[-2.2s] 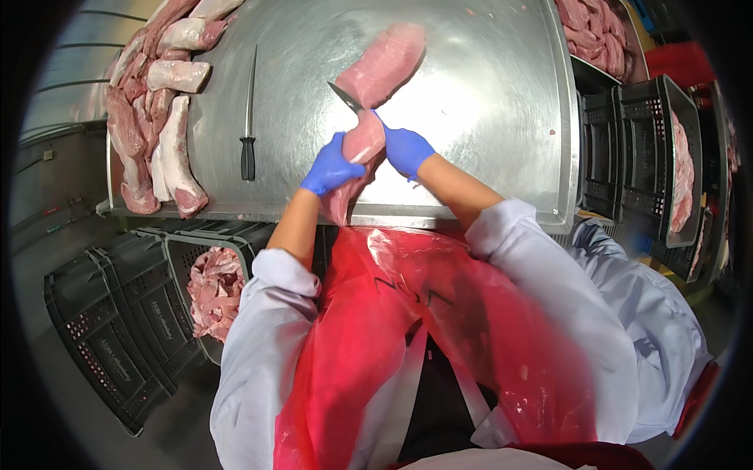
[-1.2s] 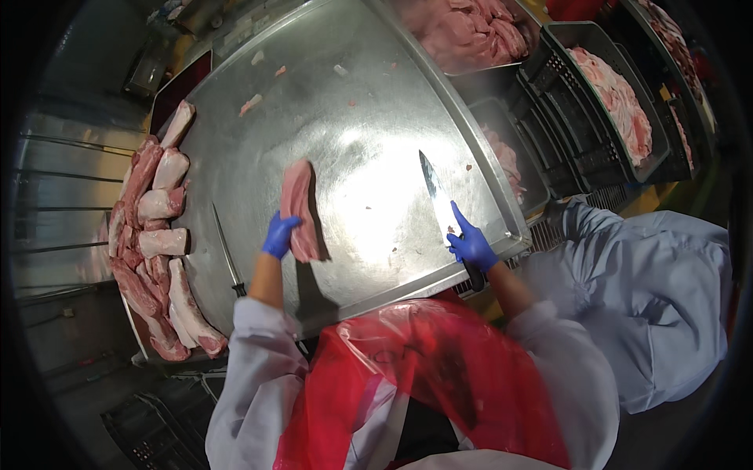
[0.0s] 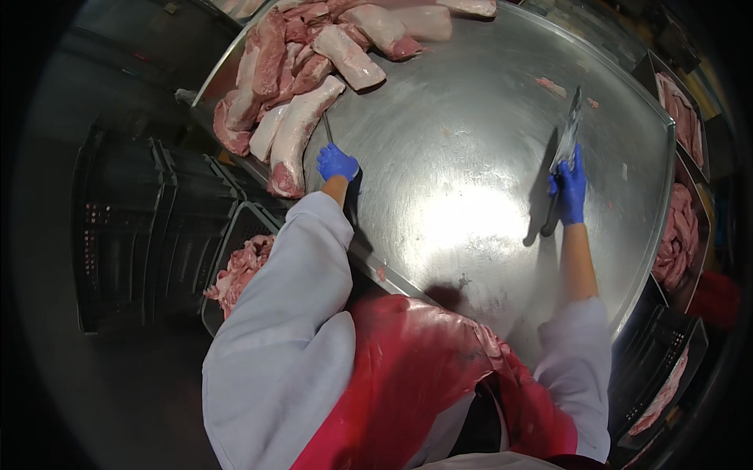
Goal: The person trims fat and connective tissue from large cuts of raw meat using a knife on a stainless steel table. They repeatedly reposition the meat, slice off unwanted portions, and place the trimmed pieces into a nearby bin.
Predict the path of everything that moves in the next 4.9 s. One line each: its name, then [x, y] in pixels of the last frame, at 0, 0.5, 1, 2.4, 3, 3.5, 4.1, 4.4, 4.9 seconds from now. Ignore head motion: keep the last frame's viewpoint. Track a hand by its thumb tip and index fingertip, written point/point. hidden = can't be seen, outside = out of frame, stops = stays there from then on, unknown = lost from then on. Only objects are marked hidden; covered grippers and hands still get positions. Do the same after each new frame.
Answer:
large black-handled knife: [565, 155] [554, 242] [546, 230] [583, 253] [576, 234] [551, 260] [539, 350] [553, 343] [580, 284]
fat-capped pork loin: [348, 56] [343, 60] [379, 121] [575, 227] [579, 227] [576, 227] [568, 218] [542, 262] [543, 283]
left hand: [350, 156]/[330, 148] [362, 62]/[317, 62] [381, 135]/[382, 116] [583, 200]/[595, 176] [582, 204]/[598, 183] [586, 203]/[601, 182] [567, 209]/[574, 182] [551, 219]/[557, 212] [571, 262]/[568, 258]
right hand: [560, 165]/[573, 148] [541, 254]/[565, 239] [539, 242]/[562, 229] [577, 257]/[598, 252] [571, 235]/[595, 223] [545, 265]/[571, 251] [520, 363]/[551, 351] [536, 352]/[567, 343] [573, 289]/[597, 279]

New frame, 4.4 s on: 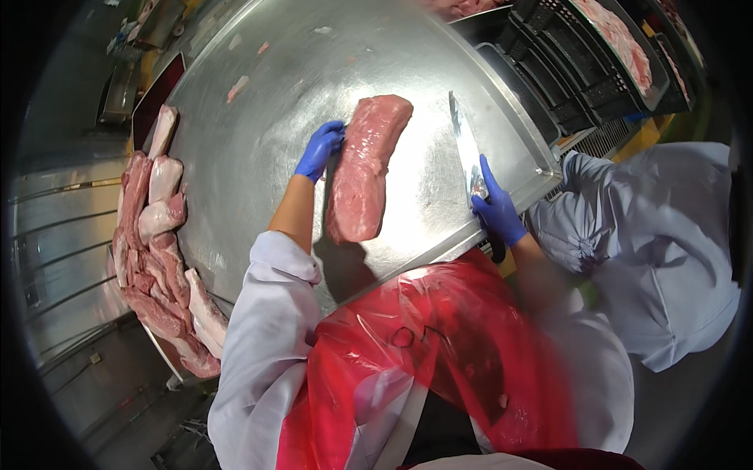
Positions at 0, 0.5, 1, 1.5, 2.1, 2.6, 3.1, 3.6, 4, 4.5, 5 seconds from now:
large black-handled knife: [473, 174] [416, 123] [395, 148] [412, 209] [371, 176] [341, 217] [331, 240] [354, 173] [331, 140] [382, 188] [400, 194]
fat-capped pork loin: [366, 167] [373, 183] [366, 192] [358, 199] [328, 211] [328, 211] [328, 211] [328, 211] [325, 172] [326, 138] [350, 143]
strip of meat trimming: hidden hidden hidden [344, 137] [315, 204] [319, 207] [168, 270] hidden hidden hidden hidden
left hand: [339, 136]/[341, 124] [384, 129]/[384, 129] [371, 119]/[375, 118] [347, 113]/[349, 106] [319, 213]/[318, 196] [310, 204]/[308, 195] [165, 306]/[155, 295] [284, 396]/[270, 391] [332, 219]/[327, 221] [359, 182]/[361, 184] [355, 181]/[358, 181]
right hand: [475, 198]/[482, 156] [415, 134]/[420, 98] [414, 165]/[388, 133] [415, 212]/[385, 184] [379, 189]/[362, 153] [354, 225]/[330, 197] [348, 243]/[319, 221] [361, 182]/[347, 147] [337, 143]/[317, 121] [399, 201]/[379, 173] [429, 215]/[401, 184]

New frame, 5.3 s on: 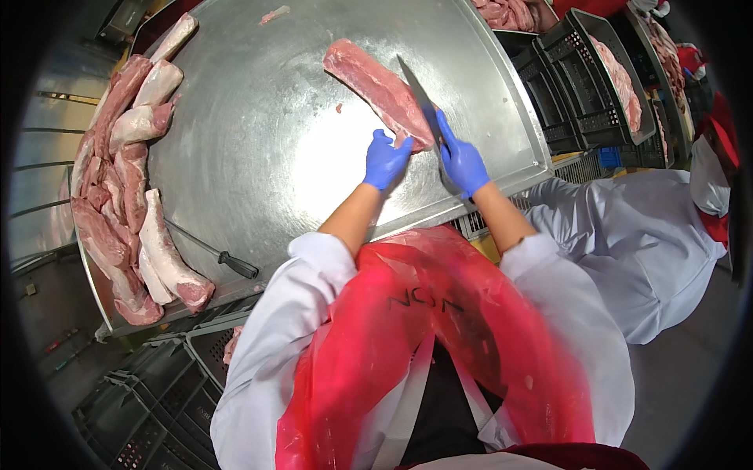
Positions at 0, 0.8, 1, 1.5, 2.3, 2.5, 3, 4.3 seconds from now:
large black-handled knife: [431, 120] [434, 153] [438, 113] [413, 143] [335, 141] [367, 91] [404, 73] [477, 125]
fat-capped pork loin: [381, 92] [382, 82] [387, 78] [386, 89] [378, 109] [378, 109] [378, 109] [383, 96]
strip of meat trimming: hidden hidden hidden [426, 104] [498, 61] [264, 222] hidden hidden
left hand: [394, 137]/[389, 138] [423, 105]/[423, 113] [445, 103]/[445, 113] [465, 114]/[462, 117] [490, 77]/[492, 86] [258, 279]/[249, 240] outside [398, 109]/[389, 96]
right hand: [444, 149]/[442, 114] [439, 168]/[442, 133] [433, 135]/[444, 101] [413, 147]/[417, 140] [348, 169]/[344, 137] [375, 114]/[371, 88] [409, 96]/[408, 62] [472, 134]/[487, 110]

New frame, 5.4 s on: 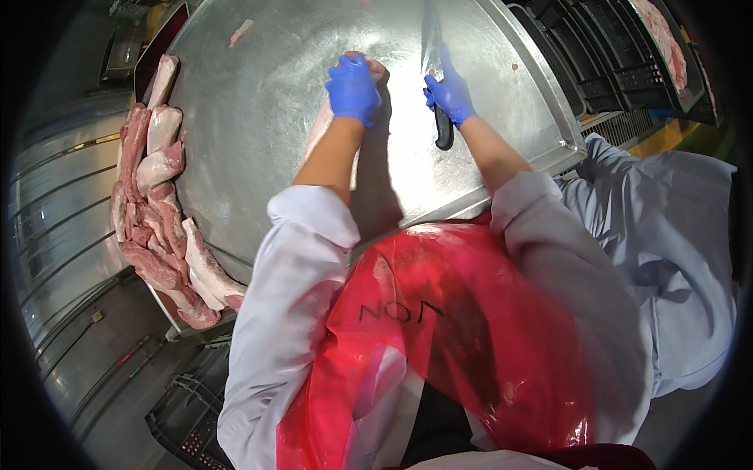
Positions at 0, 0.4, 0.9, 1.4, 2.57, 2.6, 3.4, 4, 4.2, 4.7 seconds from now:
large black-handled knife: [434, 70] [402, 83] [383, 115] [402, 161] [370, 111] [377, 125] [388, 147] [414, 101] [367, 84] [374, 156]
fat-capped pork loin: [341, 117] [333, 124] [329, 134] [328, 138] [334, 130] [330, 133] [330, 137] [334, 135] [336, 137] [328, 138]
left hand: [375, 88]/[355, 66] [338, 141]/[310, 119] [316, 143]/[309, 137] [316, 137]/[310, 132] [340, 67]/[339, 70] [337, 67]/[338, 70] [345, 59]/[349, 64] [336, 108]/[333, 90] [338, 98]/[337, 89] [340, 87]/[339, 86]
right hand: [426, 79]/[442, 48] [398, 91]/[409, 53] [384, 120]/[382, 80] [409, 166]/[403, 126] [370, 111]/[364, 79] [372, 118]/[366, 83] [378, 133]/[372, 92] [412, 107]/[413, 66] [365, 94]/[358, 61] [366, 150]/[357, 111]

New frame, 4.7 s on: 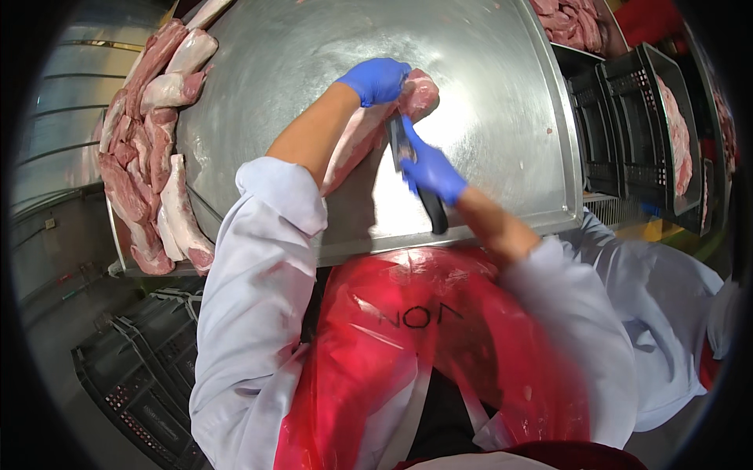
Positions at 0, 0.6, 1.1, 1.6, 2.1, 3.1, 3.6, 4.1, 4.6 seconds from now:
large black-handled knife: [406, 159] [364, 138] [355, 146] [332, 175] [302, 216] [319, 201] [321, 137] [445, 114] [440, 125]
fat-capped pork loin: [372, 125] [362, 137] [344, 147] [318, 176] [318, 176] [318, 176] [318, 176] [360, 118] [389, 102]
long strip of fat trimming: hidden hidden [339, 134] [257, 201] [203, 257] [194, 342] hidden hidden hidden
left hand: [406, 83]/[403, 82] [379, 67]/[384, 72] [367, 72]/[370, 75] [241, 94]/[248, 86] [147, 287]/[146, 278] [158, 384]/[145, 369] [222, 308]/[202, 301] [355, 159]/[334, 130] [363, 136]/[343, 118]
right hand: [403, 150]/[407, 112] [370, 157]/[367, 139] [357, 162]/[353, 134] [322, 197]/[320, 158] [319, 216]/[286, 196] [334, 205]/[303, 191] [341, 142]/[317, 122] [443, 129]/[453, 91] [445, 140]/[452, 103]

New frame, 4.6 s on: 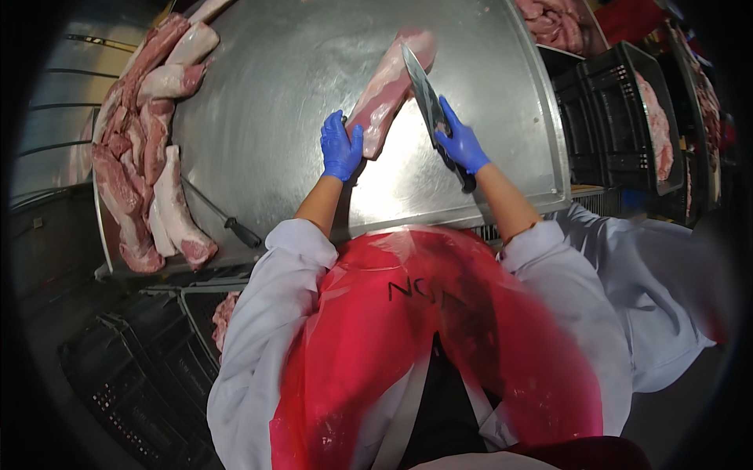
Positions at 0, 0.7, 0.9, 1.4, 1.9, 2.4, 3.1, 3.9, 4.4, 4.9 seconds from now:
large black-handled knife: [434, 115] [406, 121] [412, 174] [475, 111] [398, 148] [405, 174] [431, 101] [442, 59] [438, 83] [471, 139]
fat-capped pork loin: [387, 94] [393, 92] [388, 93] [393, 81] [392, 88] [390, 90] [386, 92] [394, 76] [389, 91] [389, 102]
small scrap of fat: hidden hidden [383, 122] [371, 119] [359, 116] [345, 132] [212, 337] hidden hidden hidden
left hand: [362, 127]/[342, 111] [346, 126]/[346, 125] [340, 125]/[340, 123] [376, 115]/[364, 119] [364, 114]/[363, 126] [351, 127]/[352, 131] [215, 334]/[215, 338] [402, 105]/[384, 73] [387, 118]/[380, 85] [398, 96]/[381, 81]
right hand: [440, 129]/[446, 95] [410, 146]/[414, 111] [418, 191]/[419, 155] [466, 131]/[482, 99] [401, 149]/[392, 121] [409, 175]/[392, 147] [438, 111]/[434, 78] [438, 62]/[447, 42] [435, 87]/[445, 63] [465, 150]/[480, 118]

